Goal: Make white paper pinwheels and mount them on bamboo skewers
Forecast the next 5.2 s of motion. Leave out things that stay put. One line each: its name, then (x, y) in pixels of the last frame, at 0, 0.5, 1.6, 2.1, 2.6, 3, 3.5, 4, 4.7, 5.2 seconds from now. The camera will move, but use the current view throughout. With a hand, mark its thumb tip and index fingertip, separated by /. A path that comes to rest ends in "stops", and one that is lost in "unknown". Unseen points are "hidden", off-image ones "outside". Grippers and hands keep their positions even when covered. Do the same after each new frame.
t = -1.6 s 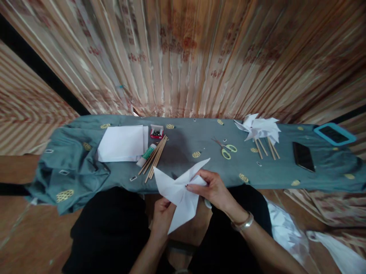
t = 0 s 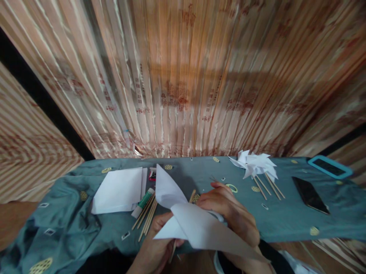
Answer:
white paper pinwheel: (189, 221) hidden (205, 209) (204, 208) (207, 209) (209, 209) (208, 208) (207, 207) (218, 238) (219, 235)
bamboo skewer: (190, 200) (173, 204) (204, 186) (204, 187) (203, 188) (203, 189) (206, 190) (206, 188) (186, 191) (198, 207)
left hand: (187, 224)/(181, 230) (177, 198)/(176, 191) (201, 207)/(195, 199) unknown

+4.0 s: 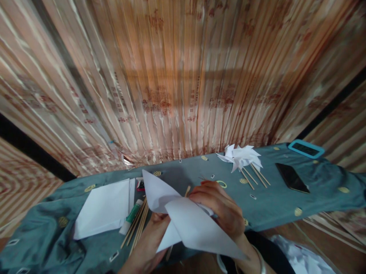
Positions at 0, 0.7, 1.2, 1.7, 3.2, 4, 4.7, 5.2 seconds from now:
white paper pinwheel: (182, 215) (191, 247) (197, 242) (195, 231) (196, 219) (191, 206) (201, 228) (194, 234)
bamboo skewer: (186, 193) (164, 201) (177, 216) (184, 207) (196, 207) (183, 205) (171, 204) (186, 212)
left hand: (183, 218)/(182, 212) (170, 196)/(168, 191) (185, 222)/(188, 217) (185, 207)/(190, 210) (192, 224)/(190, 229) (185, 221)/(188, 213) (176, 206)/(177, 202) (187, 217)/(187, 214)
right hand: (198, 211)/(188, 201) (206, 241)/(194, 235) (204, 233)/(196, 220) (206, 222)/(199, 214) (201, 216)/(200, 212) (196, 206)/(192, 203) (205, 225)/(200, 217) (201, 228)/(193, 217)

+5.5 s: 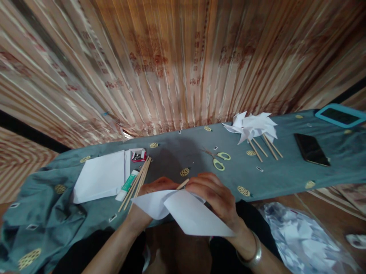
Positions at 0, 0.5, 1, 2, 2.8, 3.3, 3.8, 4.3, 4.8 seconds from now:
white paper pinwheel: (181, 208) (183, 204) stops

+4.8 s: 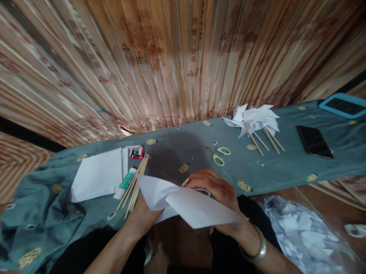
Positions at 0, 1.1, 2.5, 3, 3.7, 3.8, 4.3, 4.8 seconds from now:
white paper pinwheel: (181, 201) (182, 202) (180, 202) (180, 202) (177, 191) (177, 191) (167, 206) (167, 213)
bamboo skewer: hidden hidden (183, 190) (184, 190) (163, 224) (165, 224) (161, 260) (167, 263)
right hand: (188, 198)/(187, 190) (190, 196)/(187, 193) (187, 201)/(187, 198) (188, 200)/(187, 198) (184, 192)/(184, 187) (182, 191)/(184, 186) (173, 207)/(177, 191) (165, 215)/(171, 200)

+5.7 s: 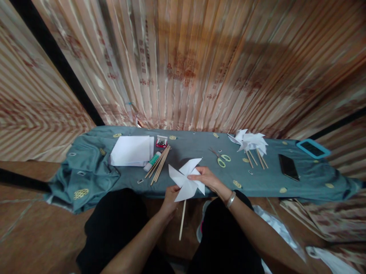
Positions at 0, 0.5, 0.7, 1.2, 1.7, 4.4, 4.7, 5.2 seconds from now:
white paper pinwheel: (187, 179) (187, 177) (188, 179) (196, 194) (204, 176) (204, 168) stops
bamboo skewer: (184, 205) (179, 204) (175, 207) (177, 173) (193, 151) (201, 166) stops
left hand: (193, 189)/(191, 189) (191, 186)/(188, 187) (189, 185)/(186, 184) (186, 159)/(185, 155) (199, 149)/(197, 150) (195, 167)/(192, 170) (197, 167)/(196, 169) (197, 161)/(191, 166)
right hand: (187, 179)/(189, 176) (187, 177)/(189, 175) (189, 177)/(191, 176) (196, 185)/(195, 185) (209, 171)/(206, 173) (211, 168)/(210, 163) (211, 169)/(210, 163) (214, 168)/(209, 165)

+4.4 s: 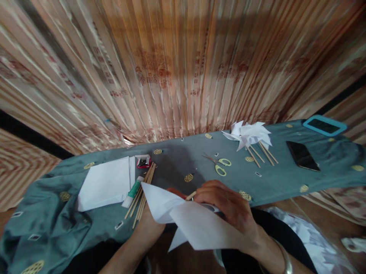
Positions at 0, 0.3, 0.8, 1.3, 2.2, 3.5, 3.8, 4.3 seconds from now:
white paper pinwheel: (186, 218) (186, 218) (186, 215) (183, 210) (176, 210) (170, 226) (172, 231) (176, 220)
bamboo skewer: (189, 197) (190, 198) (190, 198) (190, 195) (165, 258) outside outside (177, 272)
left hand: (181, 202)/(178, 205) (182, 205)/(182, 207) (179, 195)/(175, 202) (182, 199)/(176, 201) (180, 222)/(178, 219) (182, 239)/(178, 233) (183, 248)/(184, 243) (182, 235)/(186, 235)
right hand: (197, 213)/(194, 206) (198, 213)/(194, 205) (200, 216)/(195, 207) (196, 203)/(193, 200) (177, 208)/(176, 204) (179, 220)/(180, 220) (178, 222)/(180, 223) (180, 213)/(181, 215)

